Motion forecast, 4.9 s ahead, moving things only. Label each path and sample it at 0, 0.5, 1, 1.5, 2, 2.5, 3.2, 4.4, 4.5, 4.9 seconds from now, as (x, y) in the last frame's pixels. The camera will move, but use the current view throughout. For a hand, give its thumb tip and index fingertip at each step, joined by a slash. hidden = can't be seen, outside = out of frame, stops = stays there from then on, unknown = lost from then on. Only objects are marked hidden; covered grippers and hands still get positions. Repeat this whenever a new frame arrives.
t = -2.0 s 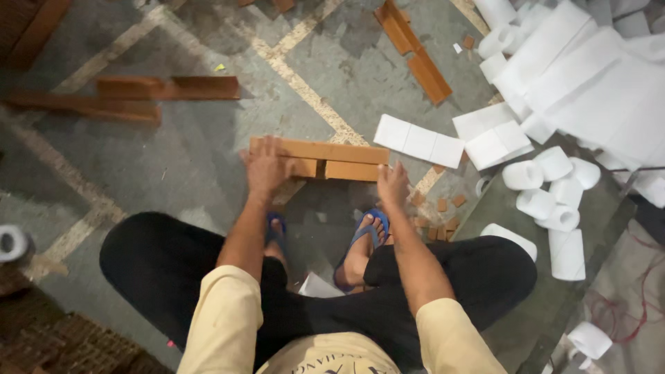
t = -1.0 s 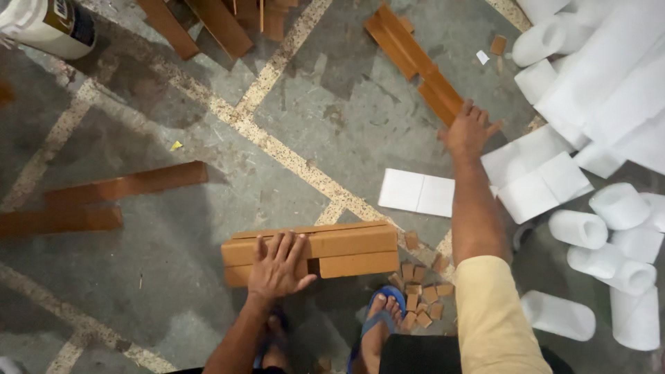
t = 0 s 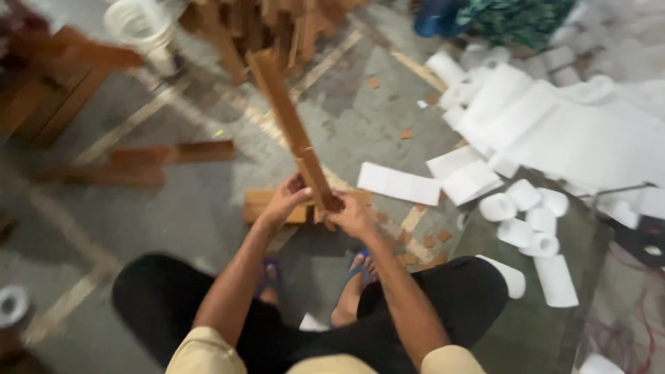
notched brown cardboard angle strip: (293, 135) (284, 134) (294, 141) (330, 165) (351, 183) (328, 196) (324, 211) (328, 200) (326, 208) (319, 218)
left hand: (309, 192)/(313, 175) (318, 203)/(318, 189) (323, 195)/(319, 192) (340, 220)/(338, 206) (338, 242)/(341, 202) (321, 200)/(316, 167) (329, 200)/(327, 189) (300, 216)/(300, 204) (299, 219)/(299, 209) (300, 223)/(303, 211)
right hand: (319, 214)/(322, 197) (320, 228)/(324, 206) (321, 224)/(322, 219) (336, 202)/(360, 162) (334, 198)/(350, 172) (318, 215)/(325, 189) (321, 214)/(322, 202) (403, 194)/(430, 186) (394, 195)/(422, 184) (335, 231)/(344, 198)

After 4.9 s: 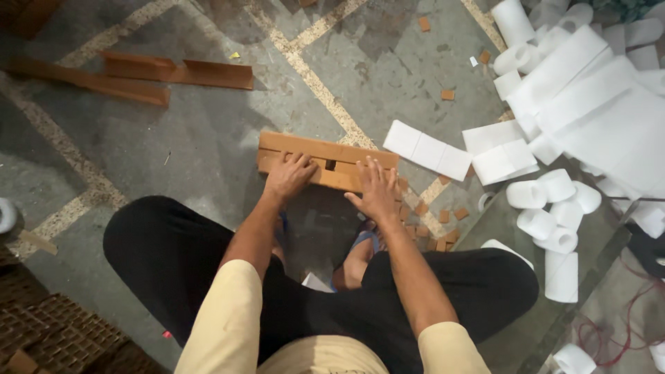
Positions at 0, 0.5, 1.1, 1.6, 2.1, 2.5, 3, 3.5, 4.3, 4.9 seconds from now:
brown cardboard block of stacked edge pieces: (327, 160) (326, 162) (326, 160) (329, 157) (326, 158) (328, 168) (333, 175) (329, 177) stops
left hand: (307, 181)/(312, 168) (302, 184)/(314, 146) (303, 167)/(313, 143) (310, 188)/(317, 145) (309, 185)/(319, 145) (311, 200)/(317, 154) (278, 178)/(264, 167) (276, 184)/(259, 174) (319, 201)/(321, 158) (318, 200)/(320, 159)
right hand: (345, 195)/(360, 162) (348, 200)/(354, 156) (351, 193)/(351, 152) (347, 194)/(350, 149) (344, 195)/(347, 150) (337, 201)/(351, 159) (383, 195)/(403, 186) (381, 199)/(403, 188) (340, 206)/(344, 161) (337, 209)/(347, 160)

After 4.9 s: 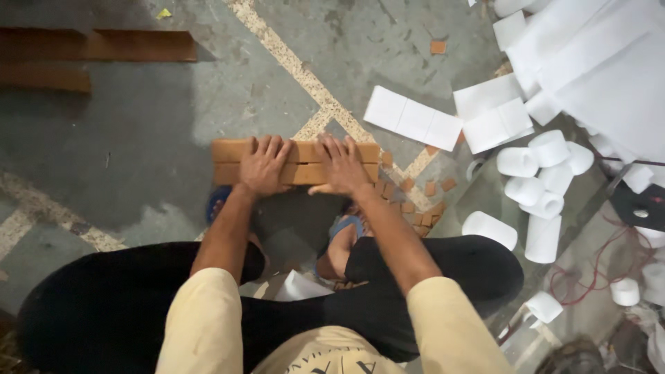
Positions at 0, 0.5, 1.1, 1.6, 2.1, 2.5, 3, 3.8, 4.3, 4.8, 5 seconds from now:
left hand: (292, 185)/(289, 138) (288, 188)/(281, 139) (293, 186)/(290, 136) (288, 153)/(267, 132) (243, 132)/(234, 134) (304, 152)/(283, 126) (307, 132)/(291, 131) (414, 163)/(410, 138) outside unknown
right hand: (313, 193)/(321, 138) (331, 185)/(333, 135) (320, 183)/(318, 133) (324, 181)/(320, 132) (322, 180)/(318, 130) (320, 177)/(315, 130) (321, 179)/(320, 131) (325, 183)/(327, 134) (326, 177)/(330, 126) (323, 178)/(320, 130) (321, 176)/(318, 127)

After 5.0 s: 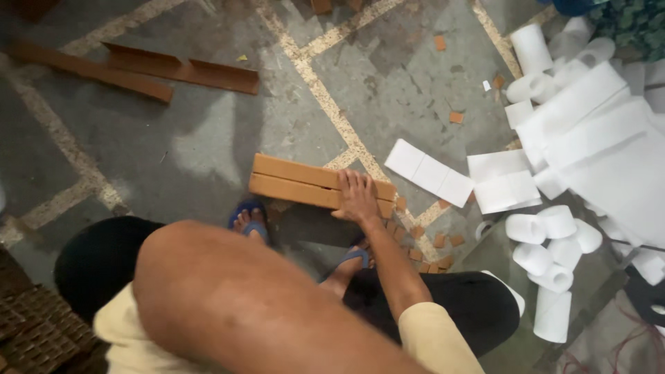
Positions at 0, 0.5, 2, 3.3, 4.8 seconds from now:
left hand: outside/(456, 349) (310, 206)/(328, 161) (310, 212)/(320, 169) (314, 213)/(318, 170) (323, 175)/(311, 171)
right hand: (333, 214)/(341, 169) (333, 210)/(343, 165) (342, 221)/(360, 179) (315, 203)/(333, 172) (337, 225)/(350, 181)

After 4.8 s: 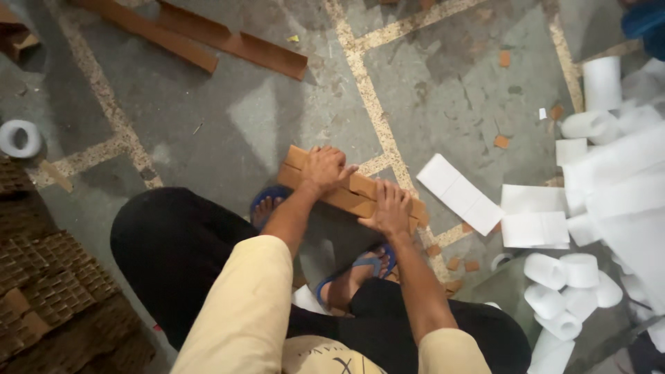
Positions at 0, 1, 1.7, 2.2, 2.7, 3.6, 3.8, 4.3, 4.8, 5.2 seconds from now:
left hand: (354, 171)/(341, 165) (338, 173)/(332, 150) (356, 215)/(369, 172) (355, 216)/(370, 177) (360, 200)/(369, 173) (317, 161)/(311, 155) (301, 142)/(298, 143) (261, 135)/(280, 147) (288, 152)/(285, 162) (322, 151)/(311, 142)
right hand: (360, 222)/(380, 180) (361, 220)/(384, 179) (357, 214)/(380, 176) (406, 183)/(413, 173) (358, 207)/(384, 174) (365, 224)/(384, 179) (363, 223)/(383, 179) (396, 198)/(417, 186) (426, 215)/(420, 217) (416, 200)/(430, 197)

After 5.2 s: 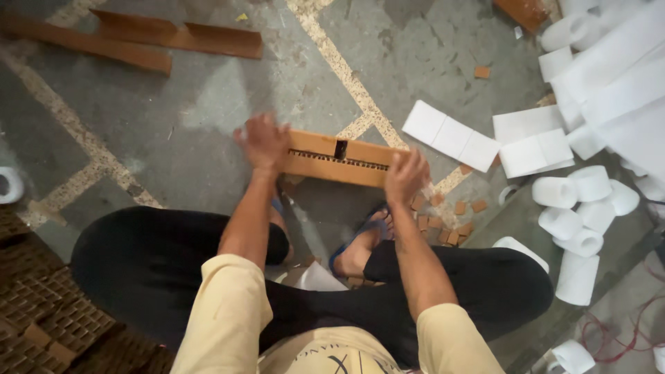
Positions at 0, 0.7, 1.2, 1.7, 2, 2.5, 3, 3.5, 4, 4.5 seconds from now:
left hand: (288, 125)/(276, 120) (343, 122)/(329, 118) (286, 119)/(273, 106) (314, 130)/(299, 110) (337, 128)/(326, 107) (305, 120)/(279, 101) (258, 119)/(255, 133) (247, 122)/(264, 128) (332, 186)/(329, 136) (332, 185)/(329, 138)
right hand: (396, 153)/(410, 147) (348, 120)/(357, 100) (385, 132)/(397, 122) (368, 135)/(381, 121) (349, 124)/(358, 111) (364, 142)/(378, 126) (414, 145)/(426, 144) (414, 154)/(410, 145) (344, 190)/(360, 141) (344, 187)/(355, 141)

